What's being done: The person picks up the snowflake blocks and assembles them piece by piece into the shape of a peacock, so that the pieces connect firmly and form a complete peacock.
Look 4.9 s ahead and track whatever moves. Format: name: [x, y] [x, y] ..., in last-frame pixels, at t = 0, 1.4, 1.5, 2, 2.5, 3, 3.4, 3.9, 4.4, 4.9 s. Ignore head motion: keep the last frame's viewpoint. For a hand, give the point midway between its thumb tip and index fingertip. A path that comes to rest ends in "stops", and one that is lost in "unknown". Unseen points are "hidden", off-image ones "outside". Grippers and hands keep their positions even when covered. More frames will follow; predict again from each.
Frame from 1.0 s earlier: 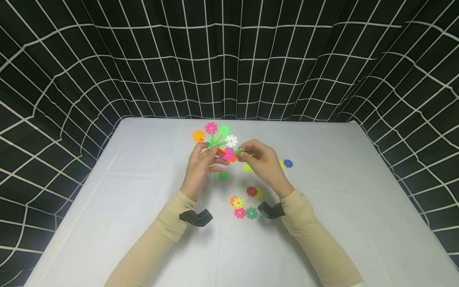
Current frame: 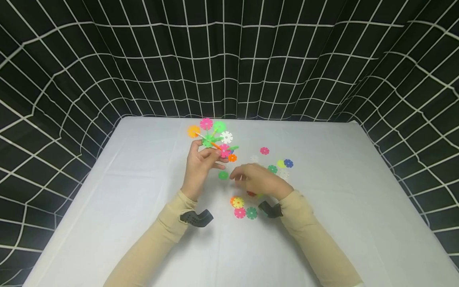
yellow snowflake block: [239, 203] [234, 155] [234, 155] [232, 154] [232, 154] [228, 155] [228, 155] [226, 156] [227, 161] [226, 164]
orange snowflake block: [235, 202] [235, 202] [235, 202] [235, 202] [235, 202] [235, 202] [235, 202] [235, 202] [234, 193] [237, 178]
left hand: [220, 147] [217, 147] [217, 147] [218, 148] [220, 148] [222, 147] [214, 143] [211, 142] [213, 143] [215, 145]
right hand: [237, 182] [241, 156] [241, 156] [239, 157] [239, 158] [234, 160] [235, 158] [237, 188] [238, 195] [240, 179]

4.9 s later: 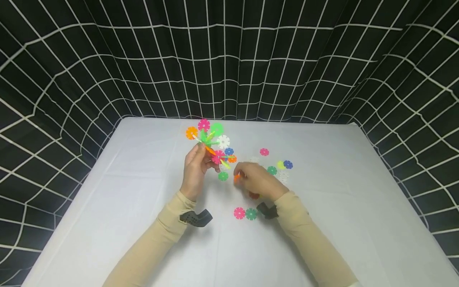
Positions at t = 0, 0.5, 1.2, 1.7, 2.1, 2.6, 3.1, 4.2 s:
multicolored snowflake block assembly: [210, 143] [222, 152] [223, 153] [222, 152] [222, 153] [222, 152] [222, 149] [218, 152]
yellow snowflake block: [226, 165] [232, 176] [232, 177] [233, 174] [232, 175] [230, 175] [223, 175] [227, 177]
orange snowflake block: [237, 179] [249, 147] [244, 154] [242, 153] [243, 154] [241, 153] [240, 154] [236, 149]
left hand: [215, 146] [222, 156] [226, 156] [226, 155] [226, 154] [226, 152] [231, 154] [232, 155]
right hand: [240, 180] [252, 149] [249, 155] [248, 154] [247, 155] [247, 154] [246, 155] [252, 148]

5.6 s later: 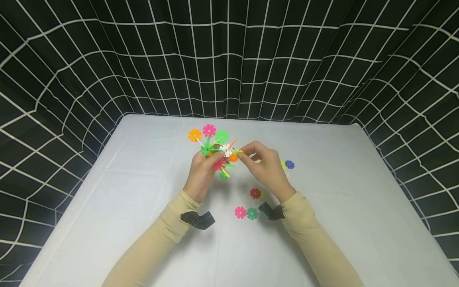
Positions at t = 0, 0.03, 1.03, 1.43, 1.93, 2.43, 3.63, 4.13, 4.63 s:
multicolored snowflake block assembly: [214, 150] [215, 150] [217, 151] [214, 150] [213, 149] [213, 150] [217, 152] [230, 162] [222, 163]
green snowflake block: [229, 166] [230, 166] [232, 168] [229, 166] hidden hidden [229, 169] [231, 185] [222, 186]
yellow snowflake block: [226, 173] [226, 173] [228, 175] [225, 173] [225, 172] [225, 172] [225, 175] [224, 188] [215, 190]
orange snowflake block: [232, 144] [232, 144] [235, 146] [231, 144] [230, 143] [231, 144] [234, 146] [246, 168] [238, 172]
neon yellow snowflake block: [237, 151] [237, 151] [239, 151] [236, 149] [235, 149] [235, 150] [237, 152] [246, 177] [234, 180]
neon yellow snowflake block: hidden hidden hidden [259, 168] [248, 167] [237, 155] [234, 159] [239, 181] [228, 183]
left hand: [228, 152] [229, 152] [232, 154] [228, 152] [227, 152] [229, 152] [224, 147] [238, 158] [236, 155]
right hand: [244, 155] [244, 156] [249, 160] [262, 170] [251, 171] [240, 161] [243, 165] [247, 159] [239, 162]

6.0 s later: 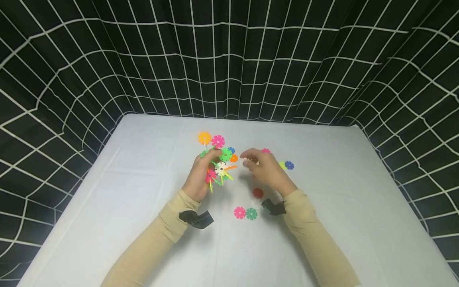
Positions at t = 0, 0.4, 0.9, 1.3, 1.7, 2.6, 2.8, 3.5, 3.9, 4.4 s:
orange snowflake block: [232, 168] [235, 172] [235, 174] [236, 177] [236, 175] [231, 167] stops
neon yellow snowflake block: [229, 176] [232, 181] [232, 183] [233, 185] [232, 184] [228, 176] stops
white snowflake block: [244, 161] [242, 154] [240, 155] [241, 157] [239, 155] [232, 148] stops
red snowflake block: [257, 193] [257, 193] [257, 193] [257, 193] [257, 193] [253, 185] [248, 162] [239, 155] stops
left hand: [227, 154] [232, 158] [234, 159] [235, 161] [234, 160] [227, 155] stops
right hand: [246, 162] [247, 154] [247, 155] [245, 158] [243, 157] [258, 186] [248, 168] [241, 159] [241, 161] [240, 166]

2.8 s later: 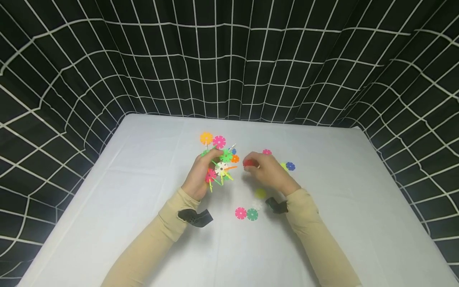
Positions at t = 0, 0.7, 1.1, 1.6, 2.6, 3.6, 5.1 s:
red snowflake block: [250, 163] [240, 155] [240, 158] [238, 156] stops
neon yellow snowflake block: [260, 194] [260, 194] [260, 194] [260, 194] [257, 184] [240, 158] [233, 160]
right hand: [249, 169] [242, 160] [242, 161] [242, 166] [260, 184] [246, 162] [237, 159]

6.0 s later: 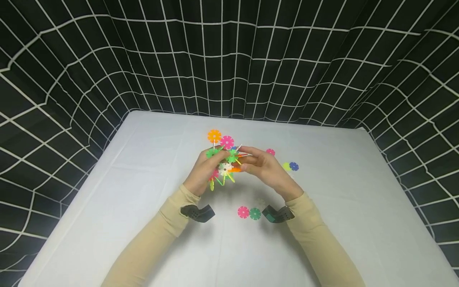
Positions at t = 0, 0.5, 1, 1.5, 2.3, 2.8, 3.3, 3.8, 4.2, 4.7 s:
left hand: [235, 156] [233, 153] [234, 153] [234, 154] [231, 151] [231, 154] [233, 156] [232, 146] [225, 145] [223, 144]
right hand: [243, 158] [241, 155] [241, 155] [240, 155] [240, 153] [239, 156] [241, 155] [239, 156] [244, 157] [245, 205]

